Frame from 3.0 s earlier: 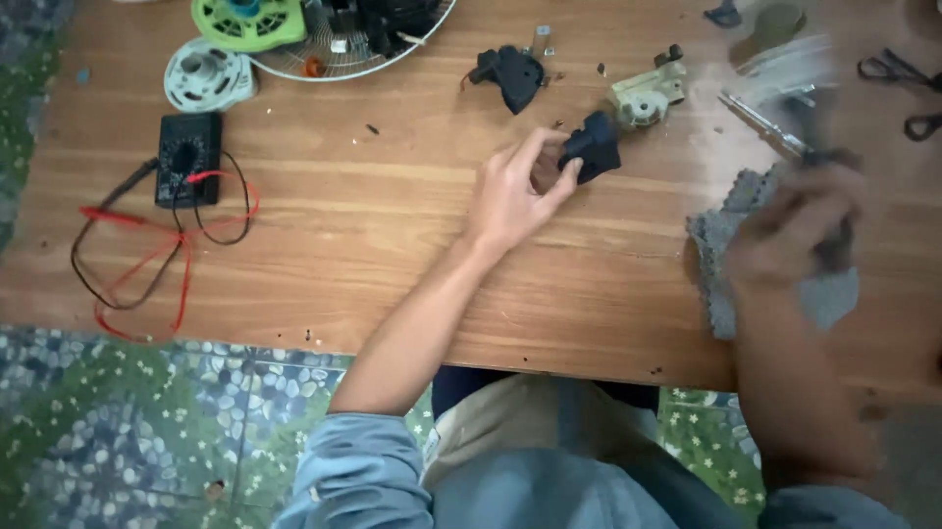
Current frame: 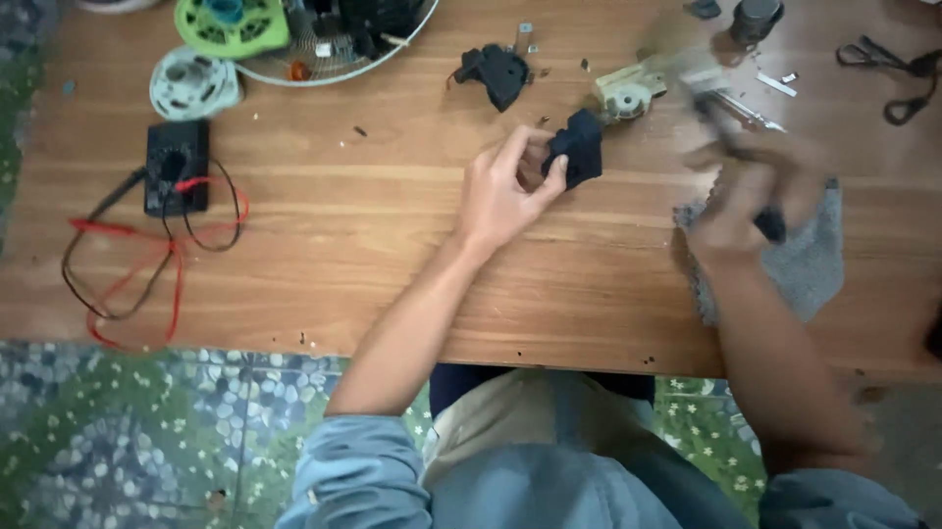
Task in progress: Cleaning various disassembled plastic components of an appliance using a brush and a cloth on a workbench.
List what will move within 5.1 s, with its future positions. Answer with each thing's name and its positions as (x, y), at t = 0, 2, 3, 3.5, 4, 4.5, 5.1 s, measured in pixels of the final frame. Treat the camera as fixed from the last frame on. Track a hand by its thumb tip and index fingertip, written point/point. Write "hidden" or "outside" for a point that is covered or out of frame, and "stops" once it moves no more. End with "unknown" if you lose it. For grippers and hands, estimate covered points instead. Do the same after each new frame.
black-handled paintbrush: (721, 129) (674, 124) (663, 139) (651, 140) (658, 136) (672, 133) (708, 132)
right hand: (722, 177)/(704, 151) (736, 162)/(720, 142) (722, 185)/(710, 137) (716, 164)/(708, 156) (729, 160)/(727, 148) (721, 147)/(712, 142) (785, 126)/(759, 134)

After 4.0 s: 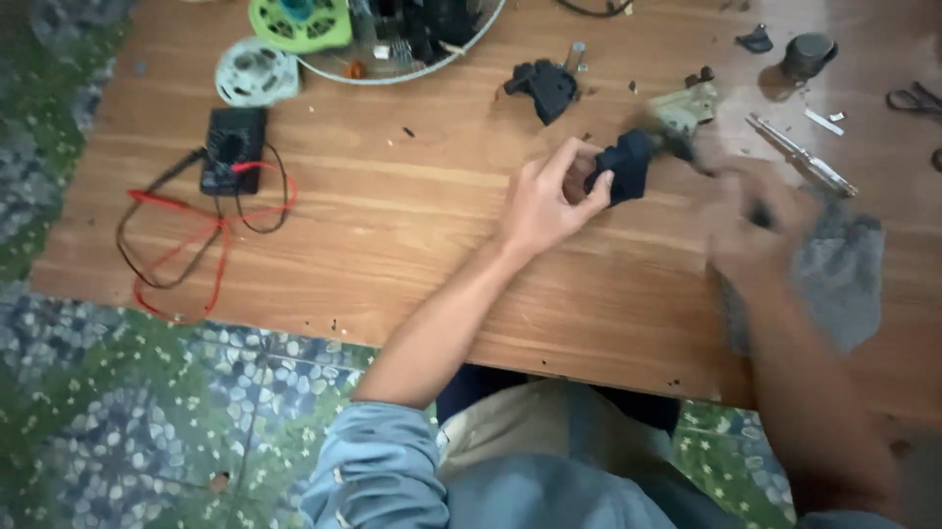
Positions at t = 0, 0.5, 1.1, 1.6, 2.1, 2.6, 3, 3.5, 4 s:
black plastic fan neck joint: (623, 166) (620, 165) (616, 162) (610, 165) (606, 171) (616, 159) (607, 145) (603, 145) (621, 155)
black-handled paintbrush: (696, 159) (711, 157) (748, 157) (728, 149) (737, 151) (723, 180) (760, 157) (755, 168) (736, 151)
left hand: (605, 179)/(595, 157) (605, 181)/(595, 159) (596, 177)/(587, 154) (591, 169)/(582, 158) (582, 174)/(574, 164) (588, 164)/(577, 149) (581, 163)/(573, 138) (576, 159)/(569, 135) (588, 162)/(587, 141)
right hand: (767, 186)/(765, 175) (759, 174)/(750, 168) (827, 155)/(800, 162) (796, 153)/(779, 159) (788, 166)/(775, 169) (754, 188)/(750, 180) (766, 184)/(790, 171) (795, 174)/(800, 166) (801, 169)/(806, 165)

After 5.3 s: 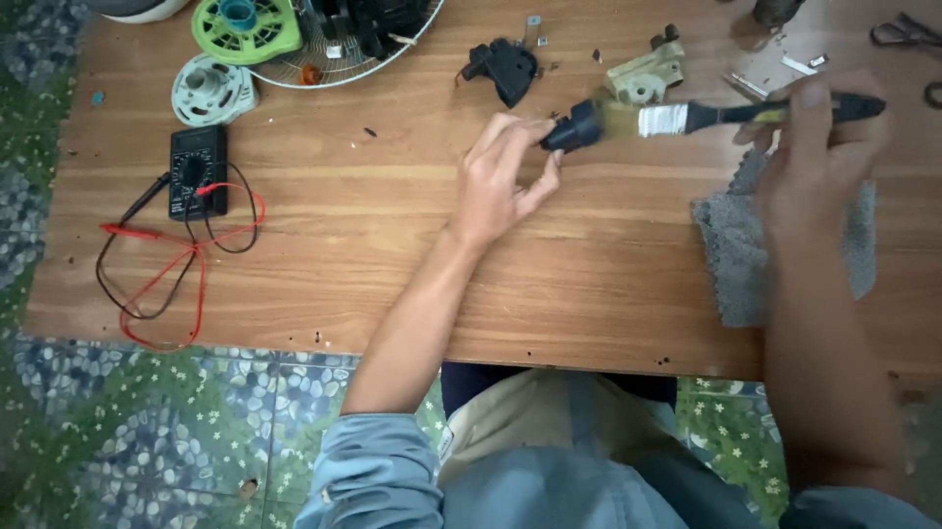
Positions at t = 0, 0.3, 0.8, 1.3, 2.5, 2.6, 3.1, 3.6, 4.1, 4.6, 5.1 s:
black plastic fan neck joint: (577, 126) (580, 123) (594, 136) (570, 125) (569, 128) (567, 138) (559, 128) (557, 115) (554, 100) (552, 105) (552, 110)
black-handled paintbrush: (733, 115) (817, 99) (763, 105) (702, 129) (690, 142) (658, 143) (671, 174) (684, 138) (664, 135) (693, 128) (720, 123)
left hand: (556, 151)/(551, 123) (550, 149)/(555, 125) (568, 160)/(573, 141) (557, 147)/(545, 129) (554, 138)/(543, 130) (559, 145)/(547, 135) (542, 134)/(533, 134) (537, 133)/(525, 123) (533, 130)/(518, 118) stops
right hand: (836, 88)/(858, 82) (910, 87)/(882, 94) (859, 85)/(840, 84) (760, 102)/(765, 101) (728, 145)/(721, 146) (699, 146)/(690, 150) (682, 162)/(676, 175) (749, 115)/(753, 113) (724, 113)/(720, 117) (740, 105)/(742, 105) (762, 93)/(765, 97)

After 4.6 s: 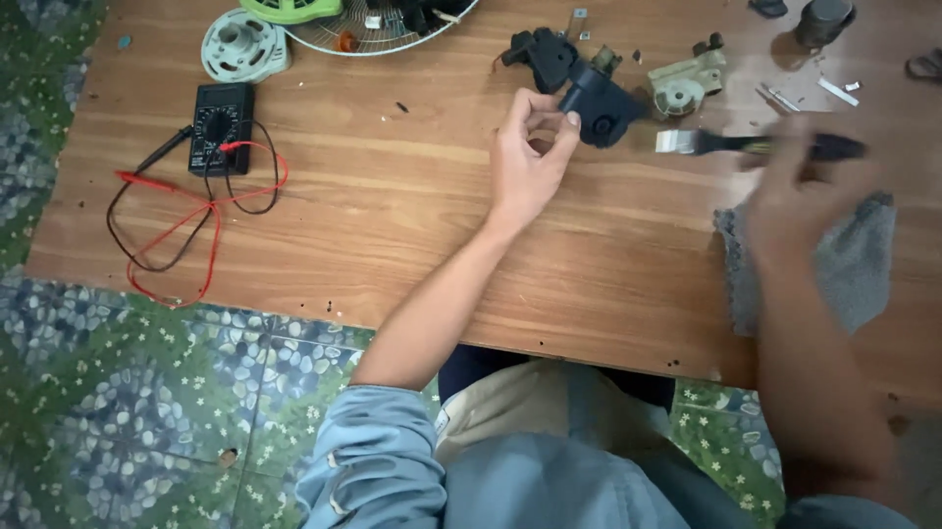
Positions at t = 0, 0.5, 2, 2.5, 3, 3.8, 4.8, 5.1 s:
black plastic fan neck joint: (601, 103) (599, 107) (601, 107) (617, 127) (623, 124) (610, 105) (580, 161) (566, 158)
black-handled paintbrush: (736, 144) (760, 143) (758, 141) (762, 141) (769, 141) (765, 140) (711, 164) (720, 157)
left hand: (576, 124)/(561, 113) (576, 124)/(563, 113) (574, 119)/(568, 103) (592, 135)/(595, 100) (591, 134)/(598, 101) (583, 126)/(576, 97) (564, 142)/(598, 119) (553, 125)/(591, 119)
right hand: (788, 126)/(788, 126) (807, 118)/(809, 122) (837, 123)/(836, 128) (840, 116)/(843, 123) (836, 113)/(826, 120) (842, 129)/(824, 128) (761, 142)/(760, 144) (767, 147)/(765, 149)

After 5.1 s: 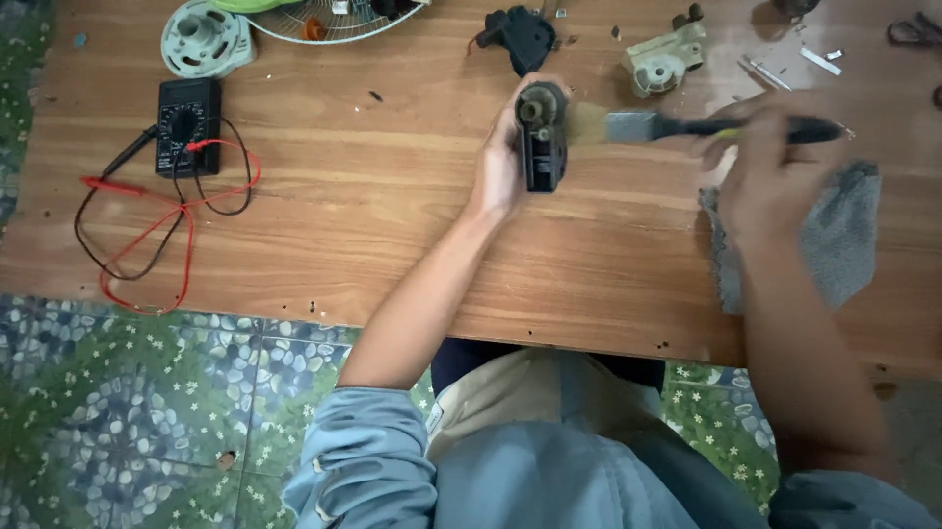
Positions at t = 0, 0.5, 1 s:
black-handled paintbrush: (699, 126) (661, 166) (694, 142)
right hand: (747, 112)/(745, 115) (716, 137)/(711, 135) (734, 124)/(733, 129)

